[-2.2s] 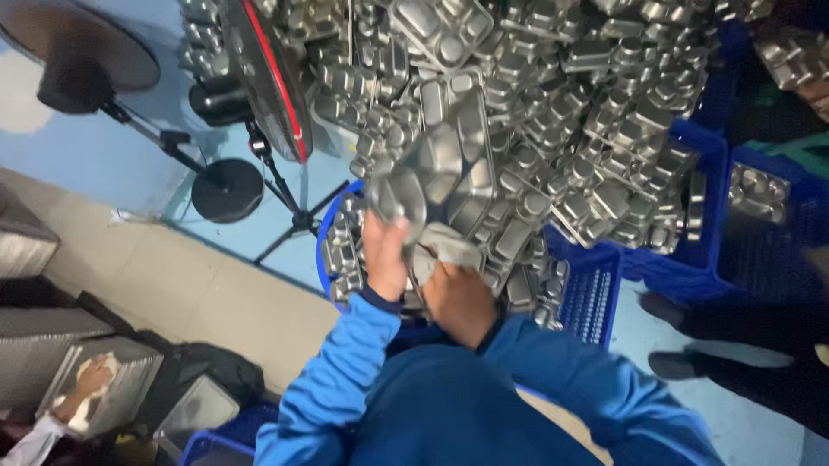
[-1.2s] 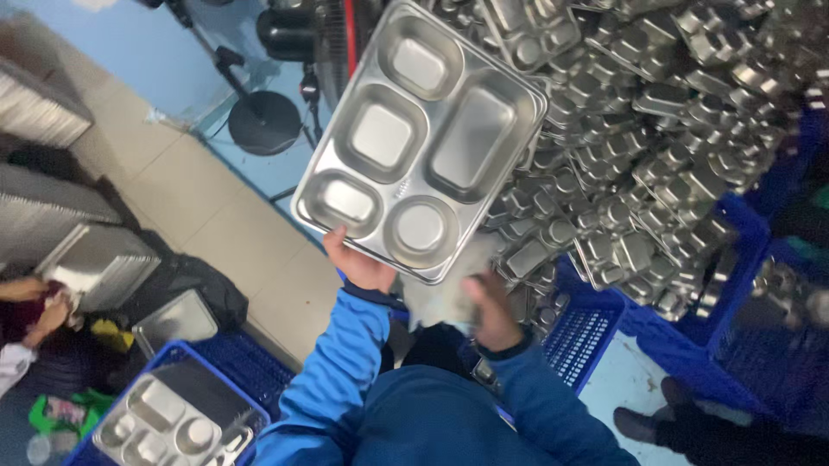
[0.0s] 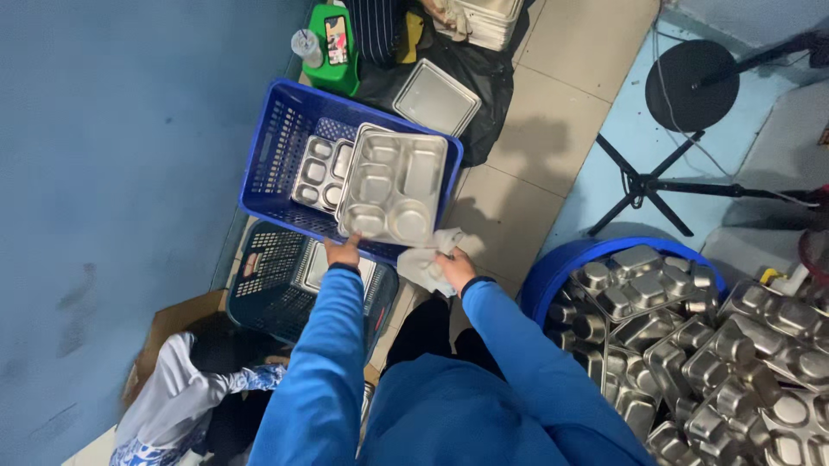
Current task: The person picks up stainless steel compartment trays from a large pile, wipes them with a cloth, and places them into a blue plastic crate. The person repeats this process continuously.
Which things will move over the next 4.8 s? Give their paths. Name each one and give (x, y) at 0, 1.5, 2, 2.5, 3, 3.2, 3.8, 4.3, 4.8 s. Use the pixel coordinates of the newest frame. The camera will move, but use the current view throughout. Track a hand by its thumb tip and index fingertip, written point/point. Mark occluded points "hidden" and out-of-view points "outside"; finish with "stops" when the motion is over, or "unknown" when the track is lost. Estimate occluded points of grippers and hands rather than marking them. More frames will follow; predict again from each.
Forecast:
grey wiping cloth: (430, 263) outside (474, 408) (493, 429) outside outside outside outside outside
steel compartment tray: (392, 185) (386, 166) stops
steel compartment tray: hidden outside (540, 440) (528, 446) outside outside outside outside outside
left hand: (361, 220)/(322, 223) outside (508, 440)/(510, 433) (506, 434)/(519, 409) outside outside outside outside outside
right hand: (430, 249)/(431, 241) outside (479, 409)/(480, 408) (490, 420)/(490, 418) outside outside outside outside outside

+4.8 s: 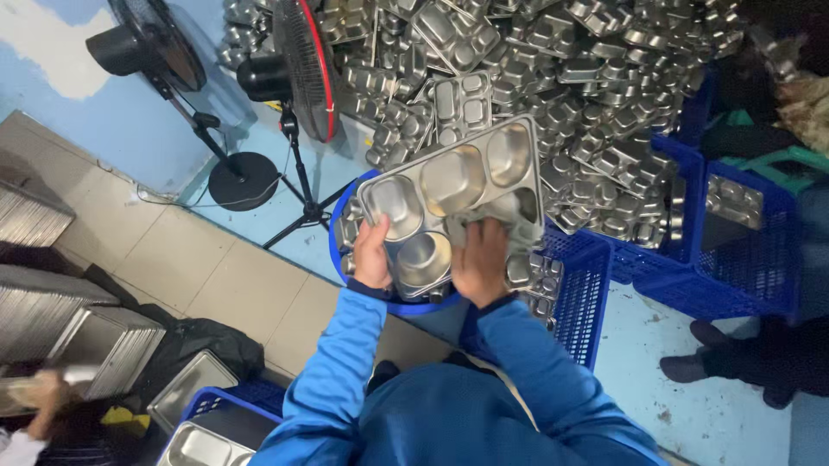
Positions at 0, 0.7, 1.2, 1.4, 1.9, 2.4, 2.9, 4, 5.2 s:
grey wiping cloth: (499, 220) (555, 198) (546, 254) (502, 269) (394, 337) (331, 409) (327, 366) (567, 372) (532, 354)
steel compartment tray: (451, 207) (473, 193) (451, 183) (422, 173) (307, 317) (240, 461) outside hidden hidden
left hand: (379, 220)/(383, 207) (412, 218)/(415, 202) (374, 226)/(389, 208) (350, 237)/(368, 215) (311, 366)/(296, 368) outside (312, 379)/(300, 368) (562, 373)/(558, 359) (530, 337)/(524, 319)
right hand: (454, 247)/(468, 221) (511, 200)/(508, 186) (558, 245)/(543, 232) (509, 262)/(503, 248) (369, 321)/(368, 298) (308, 421)/(302, 395) (329, 351)/(319, 352) (575, 380)/(562, 372) (530, 351)/(529, 349)

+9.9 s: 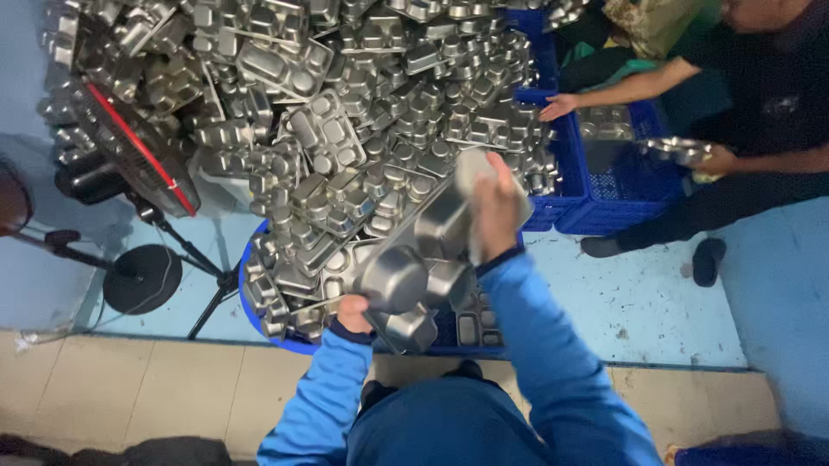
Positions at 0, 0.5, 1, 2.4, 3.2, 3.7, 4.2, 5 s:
grey wiping cloth: (486, 192) (466, 217) (492, 230) (488, 243) (435, 228) (448, 206) (423, 251) (432, 250)
steel compartment tray: (421, 256) (389, 240) (400, 252) (415, 201) (393, 218) (396, 244) (411, 251) (396, 186)
left hand: (363, 293)/(389, 246) (303, 260)/(330, 230) (313, 266)/(341, 240) (349, 249)/(347, 232) (327, 269)/(332, 248) (348, 275)/(351, 239) (367, 272)/(372, 234) (351, 225)/(364, 199)
right hand: (472, 174)/(478, 153) (452, 240)/(474, 185) (495, 210)/(495, 208) (455, 238)/(465, 224) (438, 233)/(441, 193) (410, 221)/(415, 191) (407, 236)/(411, 219) (402, 326)/(402, 269)

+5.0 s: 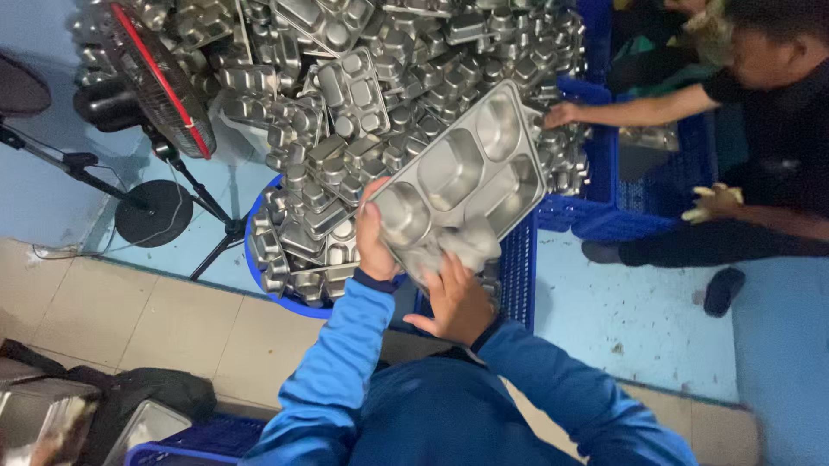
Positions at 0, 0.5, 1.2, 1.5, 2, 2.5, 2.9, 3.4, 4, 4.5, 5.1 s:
grey wiping cloth: (456, 250) (420, 254) (295, 372) (272, 449) (263, 460) (230, 433) (222, 442) (243, 452) (329, 359) (465, 307) (508, 295)
steel compartment tray: (456, 185) (379, 144) (93, 435) outside outside outside outside outside outside outside hidden
left hand: (381, 209)/(397, 185) (307, 228)/(321, 197) (192, 431)/(201, 419) outside outside (200, 441)/(196, 445) (200, 456)/outside outside (307, 372)/(306, 356) (483, 325)/(486, 313) (520, 306)/(516, 301)
right hand: (410, 321)/(421, 263) (435, 250)/(432, 232) (267, 355)/(269, 343) (239, 454)/(242, 450) outside/(241, 453) (215, 434)/(217, 422) (222, 444)/(215, 433) (237, 453)/(234, 442) (329, 344)/(314, 348) (481, 332)/(485, 304) (542, 304)/(532, 306)

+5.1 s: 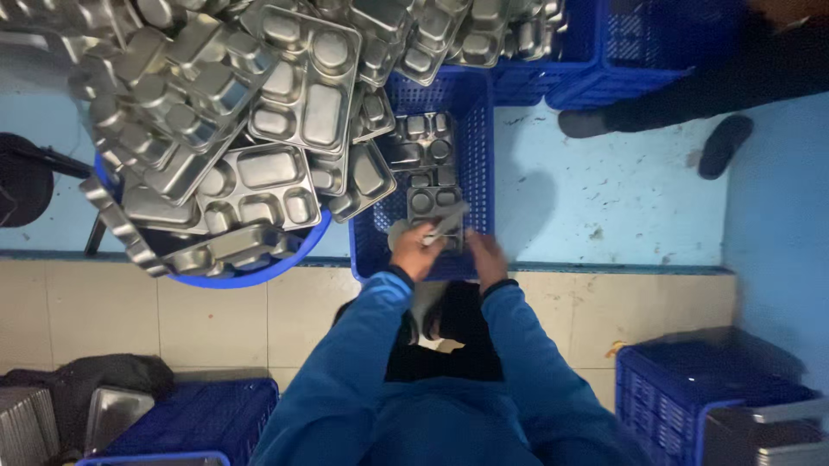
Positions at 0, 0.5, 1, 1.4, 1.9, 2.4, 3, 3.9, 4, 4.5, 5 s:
grey wiping cloth: (427, 230) (464, 207) (456, 196) (448, 199) (453, 169) (466, 171) (444, 180) (420, 185) (428, 178) (482, 128) (471, 120)
steel compartment tray: (435, 212) (430, 212) (429, 211) (430, 172) (437, 205) (427, 192) (423, 203) (400, 171) (398, 173) (412, 157) (431, 175)
left hand: (444, 243)/(440, 234) (420, 214)/(415, 208) (415, 193)/(412, 189) (434, 205)/(433, 196) (442, 184)/(437, 179) (402, 199)/(380, 186) (408, 185)/(416, 184) (357, 188)/(371, 173) (353, 189)/(366, 174) (358, 191)/(371, 183) (400, 220)/(406, 208)
right hand: (473, 234)/(465, 233) (470, 205)/(463, 199) (471, 202)/(464, 190) (446, 193)/(444, 182) (446, 174)/(444, 174) (459, 173)/(454, 168) (445, 197)/(442, 181) (421, 196)/(422, 174) (431, 189)/(431, 170) (478, 141)/(477, 137) (480, 123)/(460, 110)

